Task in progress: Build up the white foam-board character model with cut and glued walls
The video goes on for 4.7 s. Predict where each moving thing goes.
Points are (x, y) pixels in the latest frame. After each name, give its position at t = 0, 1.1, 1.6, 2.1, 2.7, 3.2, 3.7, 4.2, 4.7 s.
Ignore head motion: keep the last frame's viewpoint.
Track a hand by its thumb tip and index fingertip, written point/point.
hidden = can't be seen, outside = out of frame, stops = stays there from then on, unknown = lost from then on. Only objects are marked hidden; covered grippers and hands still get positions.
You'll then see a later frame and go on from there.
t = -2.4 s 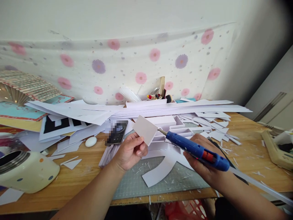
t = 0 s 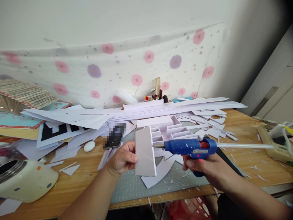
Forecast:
blue hot glue gun: (190, 147) (193, 154) (195, 157) (200, 155) (199, 154) (195, 156) (190, 159) (187, 160) (186, 161)
long white foam-board wall piece: (145, 151) (143, 148) (142, 143) (142, 137) (143, 136) (142, 135) (142, 135) stops
left hand: (137, 159)/(144, 157) (136, 156)/(142, 153) (134, 151)/(138, 149) (137, 146)/(139, 147) (138, 145)/(139, 147) stops
right hand: (186, 161)/(186, 164) (187, 168)/(187, 170) (189, 172)/(184, 170) (187, 164)/(186, 164) (184, 162)/(186, 163) (183, 161)/(181, 164) (179, 164)/(187, 172) (177, 165)/(185, 174) (177, 166)/(185, 175)

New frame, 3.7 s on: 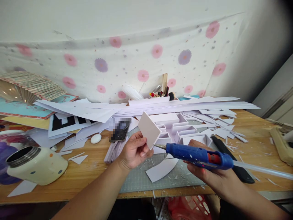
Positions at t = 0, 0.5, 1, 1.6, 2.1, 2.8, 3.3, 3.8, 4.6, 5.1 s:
blue hot glue gun: (200, 156) (196, 157) (195, 158) (227, 139) (229, 145) (227, 145) stops
long white foam-board wall piece: (149, 130) (148, 129) (148, 130) (151, 132) (162, 140) stops
left hand: (147, 139)/(146, 143) (146, 138)/(145, 143) (146, 139)/(145, 144) (146, 139)/(141, 140) (152, 141)/(153, 138) (153, 144)/(155, 145) (153, 145)/(154, 146) (153, 145)/(154, 148) (153, 145)/(154, 147) (152, 144)/(153, 146)
right hand: (188, 160)/(195, 169) (185, 162)/(194, 171) (185, 163)/(194, 172) (208, 146)/(208, 145) (215, 150)/(223, 155) (214, 150)/(219, 152) (215, 151)/(223, 155) stops

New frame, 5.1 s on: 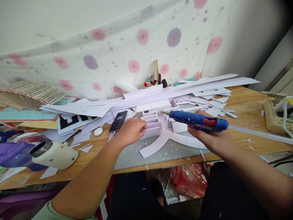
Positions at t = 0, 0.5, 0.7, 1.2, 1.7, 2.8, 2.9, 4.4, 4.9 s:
left hand: (143, 130)/(144, 131) (150, 131)/(157, 129) (149, 130)/(156, 129) (150, 128)/(154, 125) (133, 133)/(138, 131) (155, 142)/(152, 122) (162, 143)/(155, 121) (167, 143)/(154, 123) (166, 141)/(155, 123)

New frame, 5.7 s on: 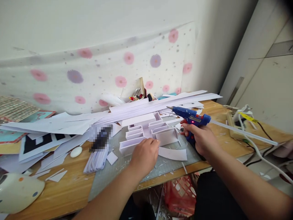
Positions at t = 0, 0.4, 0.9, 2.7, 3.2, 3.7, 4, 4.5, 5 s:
blue hot glue gun: (191, 116) (199, 116) (198, 120) hidden hidden (188, 121) (190, 118) stops
left hand: (156, 148)/(159, 145) (159, 143)/(158, 137) (101, 153)/(98, 148) (154, 144)/(155, 136) (157, 146)/(156, 136) (153, 140)/(158, 133) (154, 141)/(160, 132) (159, 138)/(163, 133) (156, 142)/(165, 137)
right hand: (182, 124)/(183, 124) (191, 124)/(191, 123) (186, 129)/(189, 126) unknown

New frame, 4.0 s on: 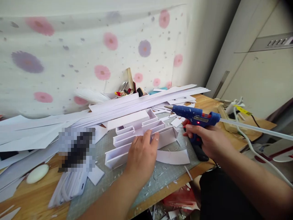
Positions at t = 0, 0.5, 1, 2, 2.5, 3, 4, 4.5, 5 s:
blue hot glue gun: (195, 116) (196, 115) (195, 116) (200, 131) (199, 131) (198, 132) (208, 135) (211, 132) (209, 129)
short white foam-board wall piece: hidden hidden (150, 143) (149, 140) (148, 140) (146, 139) (141, 126) (149, 130) (148, 130)
left hand: (150, 145)/(157, 134) (156, 142)/(161, 134) (154, 148)/(165, 141) (135, 135)/(137, 131) (135, 135)/(137, 132) (133, 134)/(134, 130) (134, 132)/(131, 126) (142, 138)/(139, 130) (142, 138)/(138, 131)
right hand: (185, 126)/(184, 125) (188, 125)/(187, 124) (186, 126)/(184, 126) (191, 143)/(189, 144) (190, 143)/(190, 146) (189, 144)/(189, 144) (194, 149)/(190, 142) (194, 142)/(189, 139) (191, 140)/(191, 138)

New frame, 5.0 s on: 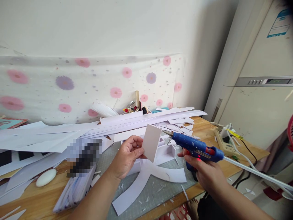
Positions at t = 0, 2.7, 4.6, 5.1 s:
blue hot glue gun: (197, 147) (185, 160) (186, 157) hidden
short white foam-board wall piece: (151, 143) (143, 133) (132, 135) (140, 139)
left hand: (146, 149)/(143, 143) (139, 143)/(136, 137) (137, 142)/(136, 138) (144, 148)/(145, 144)
right hand: (184, 155)/(184, 154) (176, 166)/(180, 169) (175, 163)/(179, 167) unknown

